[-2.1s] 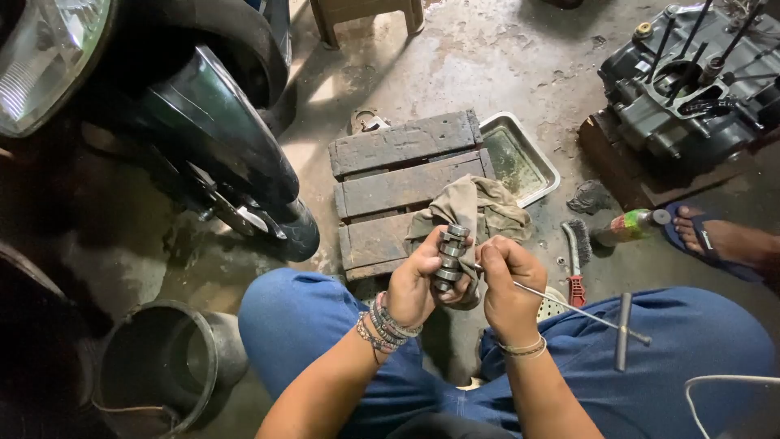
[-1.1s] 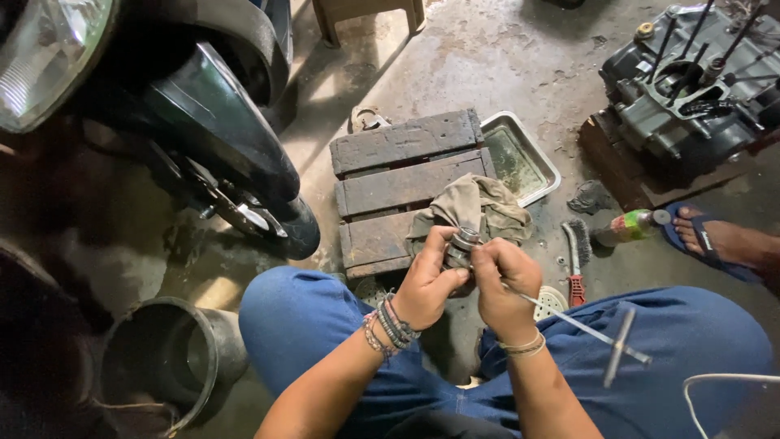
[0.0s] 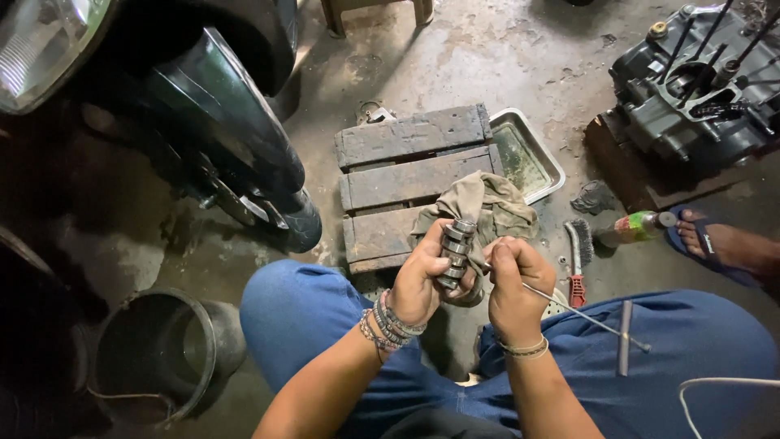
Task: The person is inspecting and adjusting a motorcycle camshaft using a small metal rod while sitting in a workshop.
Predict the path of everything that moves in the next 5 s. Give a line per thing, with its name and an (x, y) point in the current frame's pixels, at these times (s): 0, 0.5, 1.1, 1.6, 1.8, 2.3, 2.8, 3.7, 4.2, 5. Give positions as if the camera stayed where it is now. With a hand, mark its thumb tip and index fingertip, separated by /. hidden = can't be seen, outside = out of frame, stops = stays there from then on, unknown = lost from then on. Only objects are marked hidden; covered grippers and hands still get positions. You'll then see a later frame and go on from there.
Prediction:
steel camshaft: (455, 254) (457, 247) (463, 247) (456, 248) (457, 247) (465, 243) (462, 243) (466, 242) (454, 248) (458, 247)
T-handle metal rod: (570, 309) (567, 316) (575, 314) (580, 304) (575, 302) (576, 313) (574, 286) (570, 310) (566, 291) (564, 307)
left hand: (443, 259)/(464, 225) (454, 256)/(464, 228) (462, 262)/(470, 229) (454, 259)/(460, 227) (455, 259)/(461, 228) (455, 261)/(468, 221) (456, 257)/(467, 222) (462, 256)/(471, 234) (449, 252)/(459, 224) (455, 255)/(463, 230)
right hand: (501, 243)/(495, 274) (489, 244)/(484, 273) (486, 243)/(486, 275) (487, 241)/(487, 274) (488, 242)/(488, 274) (490, 246)/(485, 259) (497, 240)/(488, 255) (483, 237)/(483, 268) (496, 236)/(490, 263) (493, 243)/(485, 269)

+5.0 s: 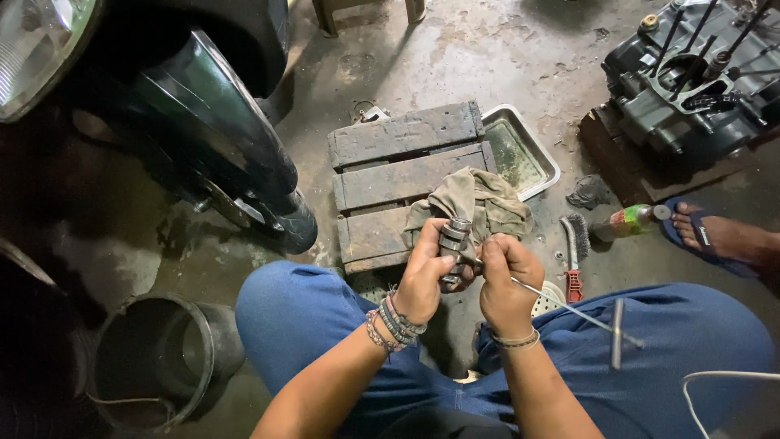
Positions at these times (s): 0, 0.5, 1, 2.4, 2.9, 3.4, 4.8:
T-handle metal rod: (559, 304) (558, 305) (565, 295) (562, 290) (565, 289) (564, 288) (566, 308)

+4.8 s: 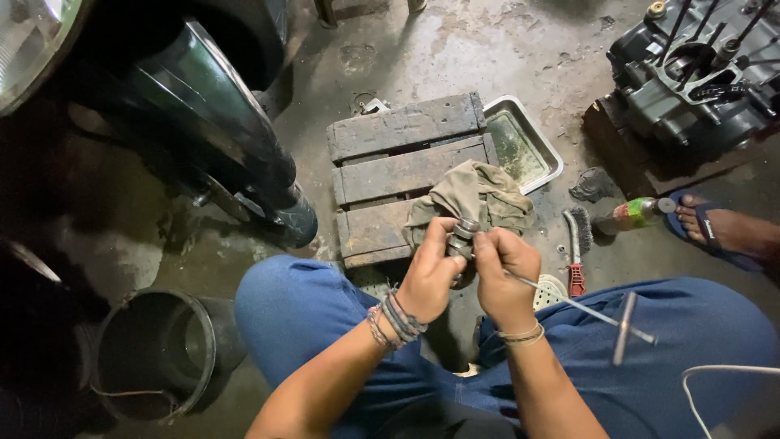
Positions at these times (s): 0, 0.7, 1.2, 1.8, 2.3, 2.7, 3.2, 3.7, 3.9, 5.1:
T-handle metal rod: (569, 301) (568, 283) (568, 285) (559, 302) (567, 267) (564, 273) (566, 295) (559, 300) (564, 301) (558, 290)
left hand: (455, 259)/(462, 234) (454, 248)/(460, 222) (458, 249)/(462, 222) (466, 255)/(459, 221) (446, 233)/(462, 231) (446, 232)/(454, 230) (427, 230)/(439, 230) (427, 239)/(441, 236) (432, 240)/(445, 236) (432, 241)/(447, 240)
right hand: (481, 233)/(479, 264) (488, 230)/(487, 261) (492, 226)/(492, 258) (483, 229)/(482, 258) (495, 223)/(493, 259) (500, 229)/(495, 262) (484, 235)/(484, 266) (476, 239)/(478, 271) stops

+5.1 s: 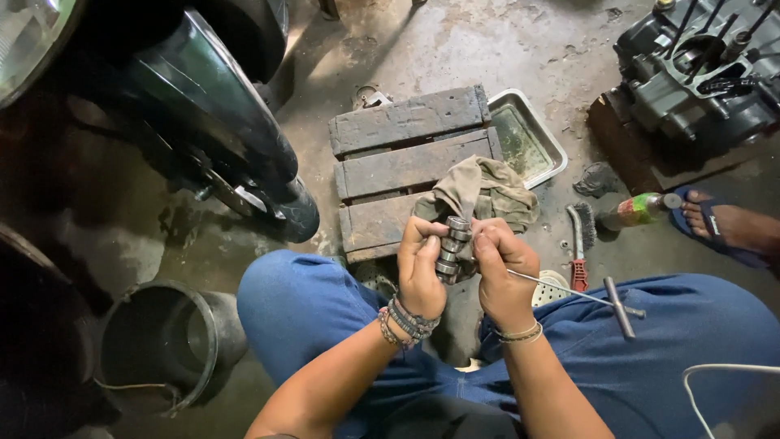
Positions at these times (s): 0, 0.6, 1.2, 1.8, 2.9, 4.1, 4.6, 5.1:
steel camshaft: (452, 249) (446, 246) (450, 240) (448, 238) (453, 238) (455, 228) (461, 217) (463, 215)
T-handle metal rod: (561, 288) (563, 292) (561, 291) (550, 272) (553, 282) (550, 299) (559, 284) (551, 299)
left hand: (433, 239)/(448, 237) (422, 228)/(437, 226) (480, 253)/(447, 229) (470, 249)/(441, 227) (440, 239)/(454, 225) (466, 243)/(454, 203) (465, 232)/(456, 192) (462, 230)/(455, 190)
right hand: (478, 234)/(483, 269) (492, 235)/(491, 270) (495, 230)/(493, 263) (496, 226)/(489, 260) (487, 231)/(483, 264) (492, 224)/(485, 249) (497, 211)/(488, 242) (487, 215)/(483, 247)

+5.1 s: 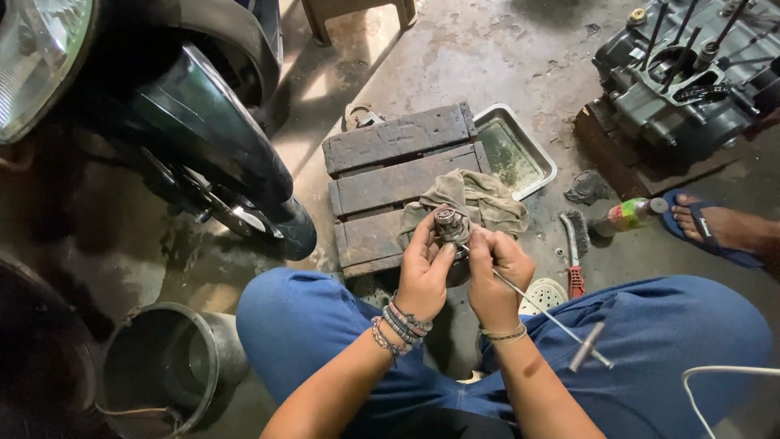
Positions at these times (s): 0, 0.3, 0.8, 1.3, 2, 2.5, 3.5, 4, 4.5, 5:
steel camshaft: (452, 229) (458, 240) (451, 247) (457, 245) (457, 246) (456, 240) (451, 245) (432, 238) (425, 243) (437, 235)
T-handle metal rod: (539, 307) (552, 287) (555, 287) (555, 304) (552, 294) (548, 284) (549, 269) (545, 266) (543, 267) (549, 289)
left hand: (452, 244)/(444, 205) (449, 245)/(445, 211) (437, 245)/(450, 215) (451, 250)/(452, 209) (456, 251)/(452, 213) (458, 259)/(447, 215) (453, 254)/(444, 212) (418, 237)/(427, 211) (417, 228)/(427, 209) (430, 235)/(436, 204)
right hand: (474, 228)/(472, 259) (489, 225)/(483, 253) (490, 231)/(484, 258) (483, 232)/(483, 261) (483, 234)/(480, 265) (476, 232)/(472, 263) (502, 223)/(493, 246) (507, 220)/(495, 242) (505, 221)/(492, 244) (488, 236)/(477, 209)

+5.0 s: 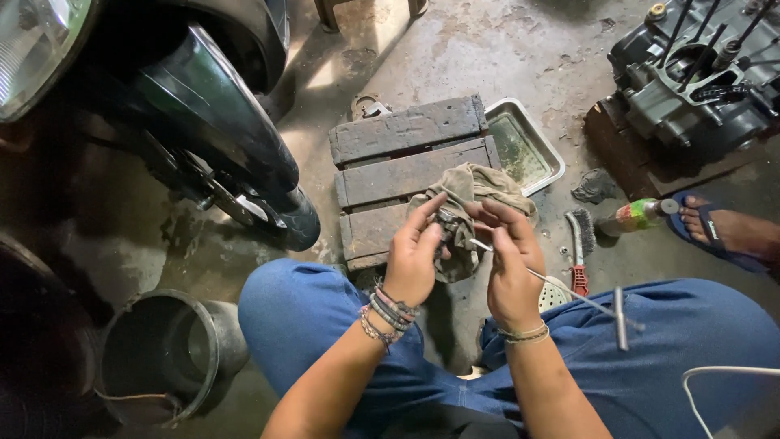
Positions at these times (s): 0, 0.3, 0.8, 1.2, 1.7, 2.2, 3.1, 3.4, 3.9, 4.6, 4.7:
T-handle metal rod: (557, 284) (563, 264) (554, 261) (550, 255) (560, 237) (556, 227) (543, 288) (545, 294) (532, 299) (526, 307) (535, 302)
left hand: (435, 227)/(442, 195) (434, 226)/(424, 185) (454, 237)/(437, 185) (459, 245)/(450, 190) (455, 257)/(461, 197) (452, 250)/(458, 196) (428, 220)/(439, 193) (434, 232)/(442, 197) (452, 244)/(461, 203) (453, 247)/(452, 198) (453, 248)/(453, 199)
right hand: (496, 229)/(485, 202) (513, 230)/(496, 199) (494, 233)/(476, 202) (483, 233)/(472, 211) (476, 223)/(471, 232) (465, 219)/(467, 217) (462, 253)/(469, 236) (479, 244)/(455, 229) (473, 239)/(467, 240) (475, 239)/(471, 244) (477, 238)/(474, 242)

